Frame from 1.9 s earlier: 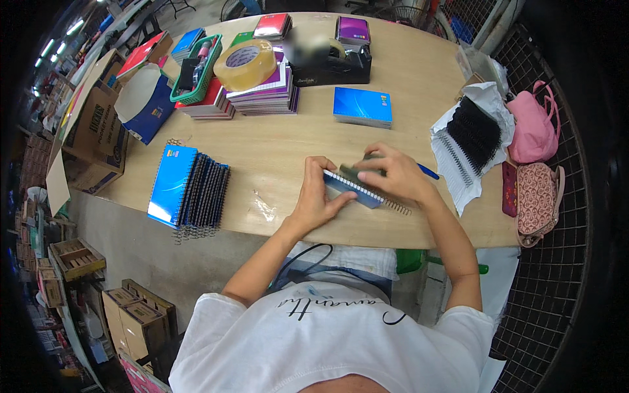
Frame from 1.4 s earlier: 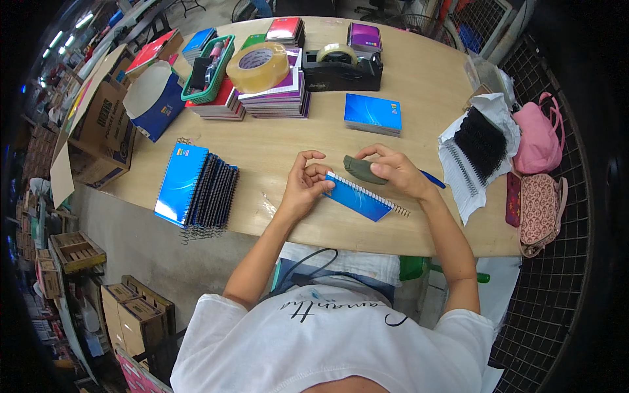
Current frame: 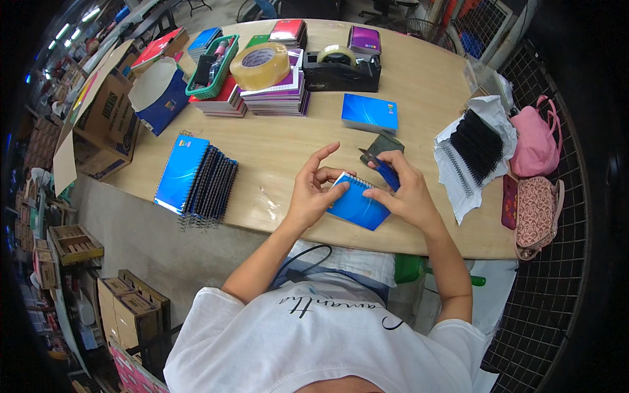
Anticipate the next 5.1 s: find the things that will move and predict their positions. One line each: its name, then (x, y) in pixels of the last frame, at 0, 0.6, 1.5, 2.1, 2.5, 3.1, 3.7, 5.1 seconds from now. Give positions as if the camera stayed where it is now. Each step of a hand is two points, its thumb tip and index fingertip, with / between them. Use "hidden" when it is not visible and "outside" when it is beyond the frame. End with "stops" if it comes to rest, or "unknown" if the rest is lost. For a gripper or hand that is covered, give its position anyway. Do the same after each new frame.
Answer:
blue spiral notebook: (359, 203) (358, 200) (344, 203) (186, 169) stops
stack of unbound blue notebooks: (370, 113) (370, 113) (370, 113) (370, 113) (370, 113) (370, 120) (350, 141) (350, 141)
blue-handled cutting pliers: (383, 170) (371, 178) (373, 188) (414, 189) (404, 176) (410, 173) stops
black spiral binding coil: (362, 182) (356, 180) (351, 184) (167, 162) stops
left hand: (348, 184)/(335, 144) (348, 186)/(343, 154) (323, 179)/(320, 150) (160, 189)/(153, 177) (198, 175)/(178, 155) (371, 94)/(362, 106) (326, 129)/(315, 131) (339, 192)/(330, 182)
right hand: (366, 193)/(381, 159) (361, 188)/(363, 166) (376, 200)/(375, 164) (412, 201)/(418, 177) (402, 187)/(408, 162) (363, 134)/(376, 137) (424, 138)/(426, 132) (387, 198)/(382, 189)

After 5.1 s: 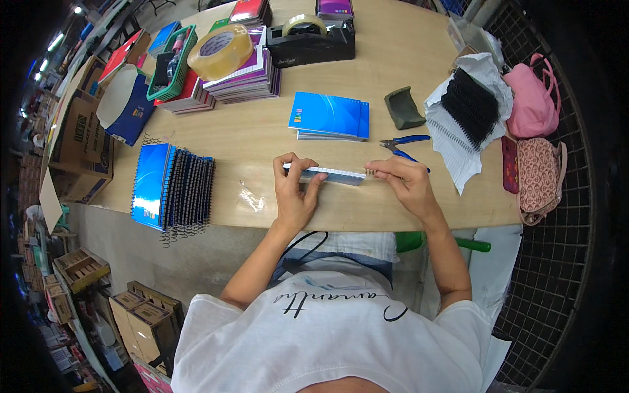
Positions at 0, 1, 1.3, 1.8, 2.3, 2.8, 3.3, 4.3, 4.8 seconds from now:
blue spiral notebook: (326, 175) (327, 176) (328, 176) (338, 179) (346, 182) (346, 185) (350, 186) (359, 190) (352, 189)
dark green rubber pad: (404, 108) (404, 108) (396, 106) (401, 153) (373, 176) (366, 183) (369, 164) (353, 167) (406, 111)
black spiral binding coil: (376, 173) (370, 177) (387, 175) (393, 189) (386, 207) (389, 208) (381, 201) (372, 189) (367, 176)
left hand: (324, 174)/(313, 165) (328, 176)/(315, 167) (331, 178)/(316, 167) (345, 182)/(320, 159) (351, 189)/(328, 161) (352, 192)/(330, 163) (340, 181)/(327, 151) (335, 177)/(321, 140) (329, 173)/(308, 134)
right hand: (378, 175)/(372, 166) (366, 184)/(367, 173) (390, 113)/(398, 114) (401, 149)/(387, 142) (382, 184)/(368, 174) (377, 182)/(360, 175) (375, 170)/(361, 167) (367, 163)/(357, 158) (393, 162)/(400, 132)

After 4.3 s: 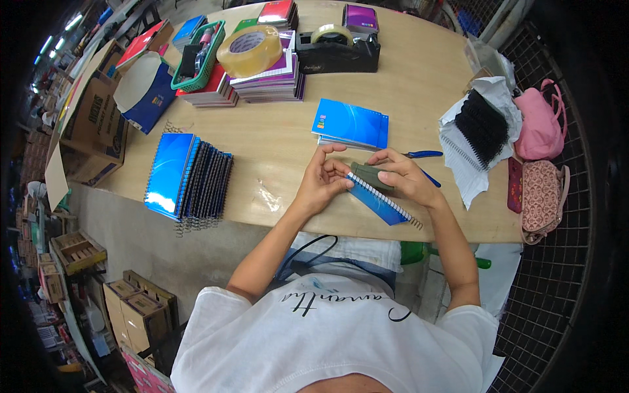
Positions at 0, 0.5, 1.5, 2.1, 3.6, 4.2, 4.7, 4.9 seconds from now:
blue spiral notebook: (374, 199) (369, 197) (365, 208) (344, 206) (171, 172) stops
dark green rubber pad: (372, 176) (425, 128) stops
blue-handled cutting pliers: (419, 161) (414, 159) (388, 171) (399, 179) (421, 168) stops
black spiral binding coil: (386, 199) (384, 186) (381, 197) (358, 200) (187, 177) stops
left hand: (353, 185)/(342, 148) (349, 180)/(331, 140) (351, 184)/(335, 142) (321, 188)/(330, 173) (304, 162)/(311, 147) (336, 178)/(327, 168) stops
right hand: (386, 173)/(375, 168) (407, 175)/(416, 148) (393, 178)/(390, 164) (398, 187)/(399, 170) (440, 166)/(437, 154) (388, 180)/(384, 172) (379, 187)/(381, 174) (378, 187)/(376, 168)

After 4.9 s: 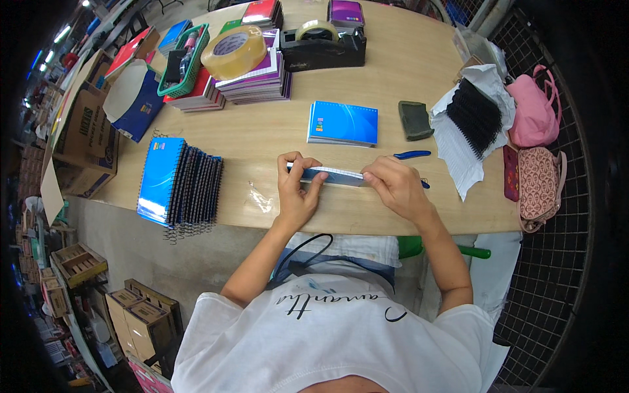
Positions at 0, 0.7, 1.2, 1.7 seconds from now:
blue spiral notebook: (329, 176) (336, 184) (345, 188) (349, 182)
dark green rubber pad: (415, 120) (391, 176) (367, 182) (369, 170)
black spiral binding coil: (371, 178) (394, 207) (383, 211) (383, 190)
left hand: (326, 174)/(317, 165) (340, 188)/(319, 168) (348, 192)/(327, 167) (331, 180)/(317, 153)
right hand: (370, 181)/(367, 163) (384, 184)/(372, 181) (372, 180)/(366, 175) (362, 168)/(358, 164)

